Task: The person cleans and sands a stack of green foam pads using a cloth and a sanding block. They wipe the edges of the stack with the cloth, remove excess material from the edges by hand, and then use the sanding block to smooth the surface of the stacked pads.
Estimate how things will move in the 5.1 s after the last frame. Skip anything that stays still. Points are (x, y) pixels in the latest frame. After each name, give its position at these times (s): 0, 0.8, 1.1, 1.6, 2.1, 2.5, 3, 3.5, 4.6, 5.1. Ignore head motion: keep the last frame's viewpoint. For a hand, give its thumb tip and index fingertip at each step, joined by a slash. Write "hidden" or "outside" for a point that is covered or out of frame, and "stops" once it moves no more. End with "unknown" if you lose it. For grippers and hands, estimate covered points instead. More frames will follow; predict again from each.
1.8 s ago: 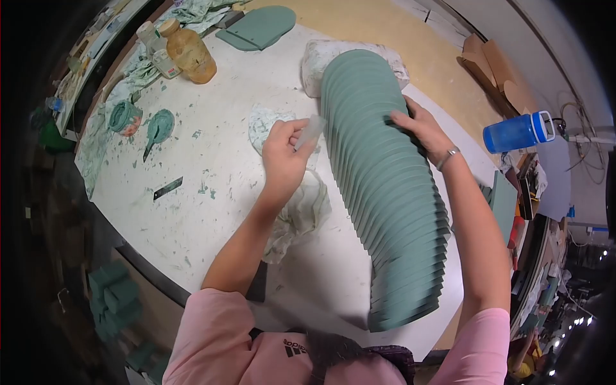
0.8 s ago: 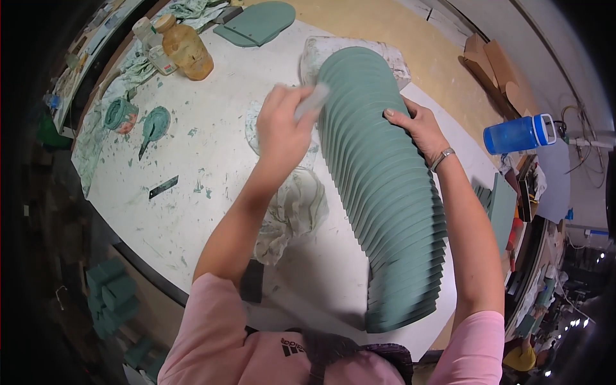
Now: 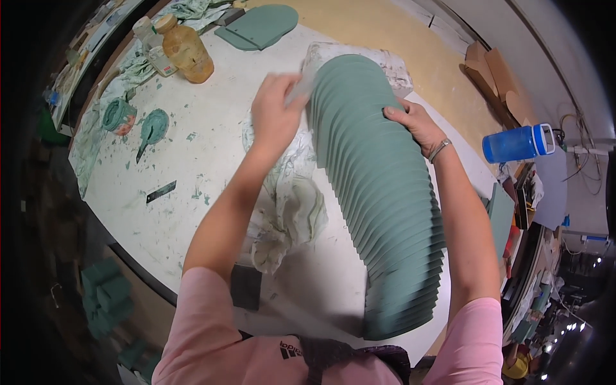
long stack of green foam pads: (382, 193) (382, 194) (384, 191) (383, 195) (385, 203) (389, 209) (387, 209) (386, 209) (390, 215) (389, 214)
small gray sandpaper piece: (303, 89) (304, 109) (310, 136) (325, 116) (377, 100) (384, 76) (383, 80) (330, 99) (166, 140) (166, 140)
green-stained white cloth: (288, 194) (288, 194) (288, 194) (288, 194) (288, 194) (288, 194) (288, 194) (288, 194) (349, 99) (340, 88)
left hand: (306, 96)/(302, 81) (310, 116)/(304, 105) (314, 137)/(311, 126) (333, 127)/(318, 116) (365, 105)/(370, 96) (381, 86)/(387, 79) (370, 82)/(374, 72) (318, 107)/(323, 91) (385, 82)/(396, 68) (374, 97)/(383, 85)
right hand: (381, 113)/(379, 105) (382, 110)/(378, 100) (385, 109)/(380, 101) (383, 105)/(377, 102) (425, 230)/(441, 190) (418, 249)/(440, 215) unknown

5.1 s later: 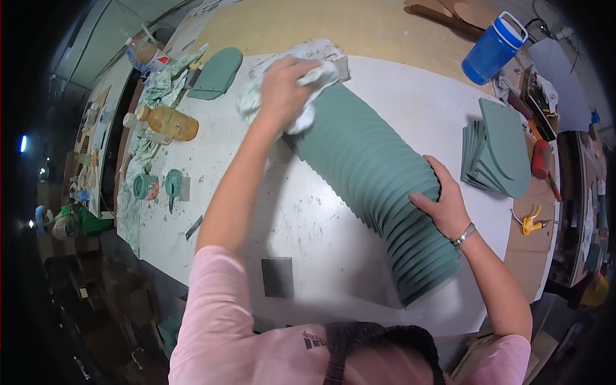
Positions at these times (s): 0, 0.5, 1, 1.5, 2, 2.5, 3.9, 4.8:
long stack of green foam pads: (373, 176) (383, 181) (388, 185) (388, 186) (375, 185) (366, 164) (365, 178) (365, 186)
green-stained white cloth: (289, 91) (301, 143) (289, 198) (302, 210) stops
left hand: (312, 84)/(313, 71) (294, 148)/(295, 133) (323, 251)/(314, 220) (394, 301)/(384, 241) (364, 289)/(365, 244) (282, 123)/(272, 121) (314, 144)/(285, 134) (376, 217)/(329, 189)
right hand: (412, 198)/(428, 158) (411, 192)/(428, 158) (443, 186)/(428, 171) (439, 199)/(423, 180) (435, 214)/(423, 190) (407, 105)/(377, 115) (377, 126)/(364, 137) (409, 152)/(389, 151)

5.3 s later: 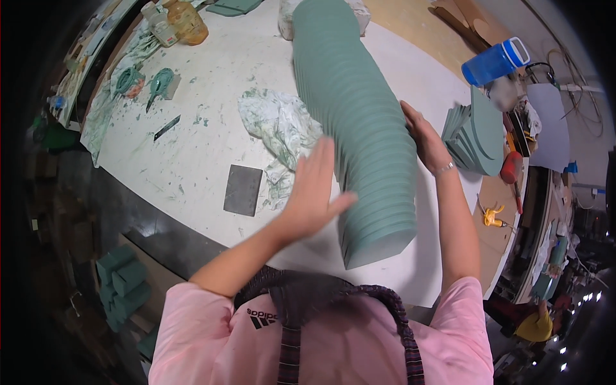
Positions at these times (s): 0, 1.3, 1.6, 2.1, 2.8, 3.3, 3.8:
long stack of green foam pads: (363, 130) (369, 133) (377, 127) (384, 120) (386, 121) (377, 119) (368, 137)
putty knife coated in green paste: (154, 95) (154, 95) (154, 95) (149, 93) (149, 92) (150, 94) (299, 129)
left hand: (352, 195)/(324, 141) (312, 236)/(311, 214) (207, 132)/(209, 128) (155, 99)/(156, 98) (154, 97)/(154, 99) (153, 95)/(154, 97) (274, 119)/(285, 127)
right hand: (415, 113)/(396, 106) (412, 247)/(443, 236) (407, 252)/(416, 251) (424, 246)/(432, 246) (423, 248)/(431, 248) (413, 243)/(420, 244) (398, 244)/(409, 246)

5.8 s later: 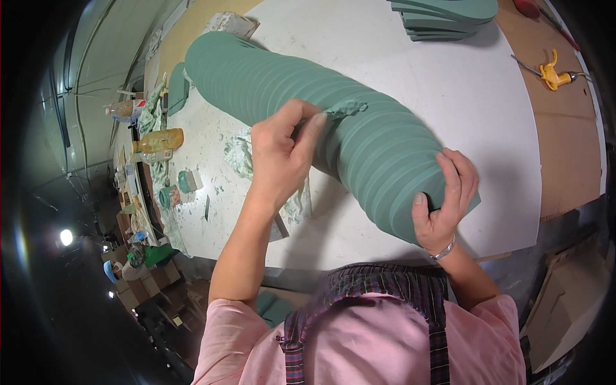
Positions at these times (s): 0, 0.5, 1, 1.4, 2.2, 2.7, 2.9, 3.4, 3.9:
long stack of green foam pads: (332, 120) (334, 122) (336, 123) (336, 123) (339, 123) (335, 120) (332, 121) (331, 114) (320, 109)
putty knife coated in green paste: (332, 112) (335, 117) (342, 114) (337, 113) (333, 114) (320, 112) (281, 136) (293, 161) (264, 132)
left hand: (320, 115)/(314, 121) (314, 120)/(315, 121) (315, 119)/(324, 118) (308, 124)/(317, 121) (311, 125)/(317, 121) (305, 123)/(306, 121) (276, 148)/(277, 149) (283, 171)/(283, 172) (258, 140)/(256, 141)
right hand: (417, 193)/(441, 155) (417, 192)/(441, 155) (416, 193)/(441, 155) (417, 191)/(441, 155) (416, 192)/(441, 154) (417, 191)/(441, 154) (417, 192)/(441, 154) (428, 194)/(457, 157) (434, 194)/(459, 158)

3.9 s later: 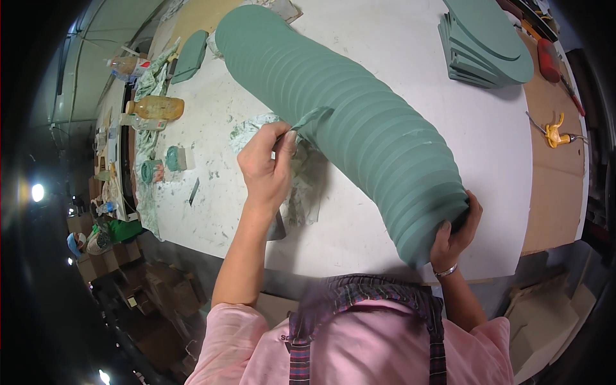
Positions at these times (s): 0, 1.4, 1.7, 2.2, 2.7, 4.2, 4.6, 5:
putty knife coated in green paste: (300, 124) (345, 120) (337, 114) (269, 85) (284, 84) (262, 61) (283, 49) (277, 50)
left hand: (291, 131)/(289, 132) (316, 128)/(326, 123) (310, 119)/(315, 115) (259, 92)/(256, 94) (270, 90)/(268, 89) (253, 64)/(252, 73) (272, 48)/(267, 55) (268, 50)/(263, 57)
right hand: (445, 219)/(470, 191) (445, 221)/(472, 192) (445, 219)/(471, 192) (450, 223)/(473, 194) (455, 224)/(476, 196) (456, 227)/(479, 199) stops

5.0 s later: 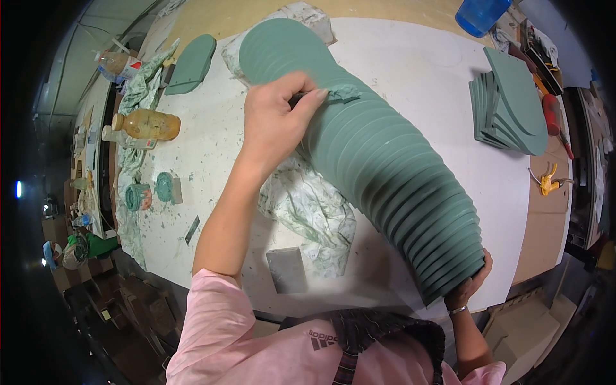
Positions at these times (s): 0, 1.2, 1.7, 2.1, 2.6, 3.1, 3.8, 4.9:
putty knife coated in green paste: (331, 93) (311, 123) (316, 151) (316, 156) (309, 149) (275, 149) (279, 138) (329, 183)
left hand: (322, 91)/(311, 98) (302, 128)/(296, 135) (305, 155)/(300, 160) (303, 159)/(300, 163) (297, 154)/(295, 157) (267, 158)/(268, 159) (266, 148)/(268, 149) (314, 187)/(313, 186)

